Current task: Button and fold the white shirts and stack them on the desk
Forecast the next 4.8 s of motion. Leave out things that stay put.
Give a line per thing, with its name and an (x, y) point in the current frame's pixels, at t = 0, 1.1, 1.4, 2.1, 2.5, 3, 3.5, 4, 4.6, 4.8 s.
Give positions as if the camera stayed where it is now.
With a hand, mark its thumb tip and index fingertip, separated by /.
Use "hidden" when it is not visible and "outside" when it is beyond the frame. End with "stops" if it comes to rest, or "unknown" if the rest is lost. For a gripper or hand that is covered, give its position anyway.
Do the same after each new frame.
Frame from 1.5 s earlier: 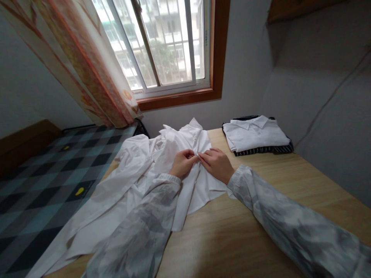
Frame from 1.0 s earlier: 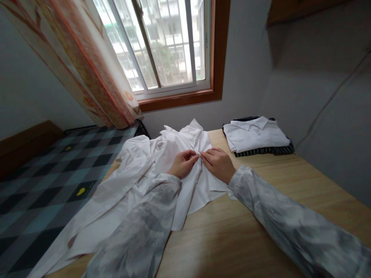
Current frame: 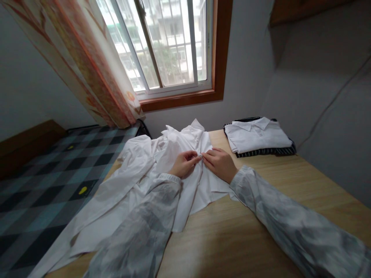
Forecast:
left hand: (204, 158)/(198, 160) (201, 165)/(195, 161) (198, 171)/(193, 166) (198, 152)/(195, 159) (197, 149)/(194, 159) (207, 165)/(200, 161) stops
right hand: (203, 159)/(200, 158) (207, 163)/(202, 154) (207, 164)/(205, 153) (213, 158)/(216, 160) (201, 163)/(204, 164) (203, 162)/(206, 162) (200, 164)/(204, 160) (200, 165)/(204, 161) (200, 164)/(205, 163) (202, 163)/(205, 163)

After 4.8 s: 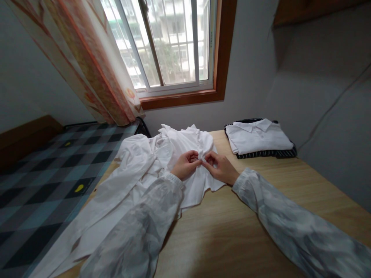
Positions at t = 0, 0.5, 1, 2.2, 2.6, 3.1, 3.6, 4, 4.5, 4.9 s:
left hand: (207, 163)/(200, 159) (206, 160)/(199, 165) (207, 163)/(202, 166) (206, 160)/(199, 165) (205, 159)/(196, 165) (206, 160)/(199, 165) (205, 159)/(204, 160) stops

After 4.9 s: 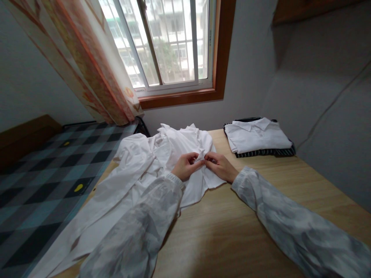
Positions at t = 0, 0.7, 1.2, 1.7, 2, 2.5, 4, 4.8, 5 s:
white button-up shirt: (195, 158) (196, 159) (196, 159) (195, 158) (196, 159) (196, 168) (224, 150) (232, 155) (232, 156)
left hand: (207, 162)/(204, 161) (206, 160)/(204, 164) (208, 162)/(204, 162) (205, 159)/(204, 161) (202, 159)/(197, 168) (182, 158)/(179, 155) (164, 159)/(161, 165) (180, 159)/(177, 155) (173, 153)/(170, 153)
right hand: (204, 162)/(206, 165) (204, 164)/(207, 167) (204, 162)/(207, 167) (207, 158)/(211, 150) (214, 158)/(211, 153) (230, 175)/(226, 175) (249, 120)/(249, 123) (221, 140)/(218, 131) (227, 131)/(224, 131)

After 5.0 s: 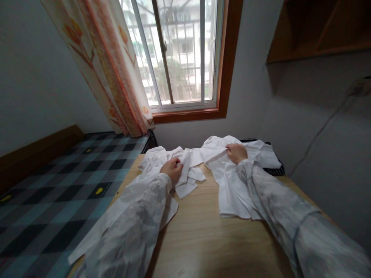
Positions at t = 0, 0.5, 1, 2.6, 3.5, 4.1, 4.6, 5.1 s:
white button-up shirt: (231, 171) (231, 164) (232, 167) (232, 176) (229, 182) (230, 180) (223, 179) (204, 174)
right hand: (227, 149)/(225, 149) (282, 136)/(279, 135) (285, 137)/(281, 140) unknown

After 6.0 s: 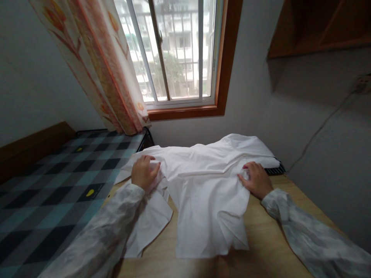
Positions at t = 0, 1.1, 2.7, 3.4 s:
white button-up shirt: (208, 184) (210, 185) (217, 185) (217, 188)
left hand: (159, 163)/(155, 160) (186, 175)/(189, 175) unknown
right hand: (238, 174)/(240, 168) (243, 182)/(245, 177) (257, 177)/(258, 178) (258, 180)/(257, 181)

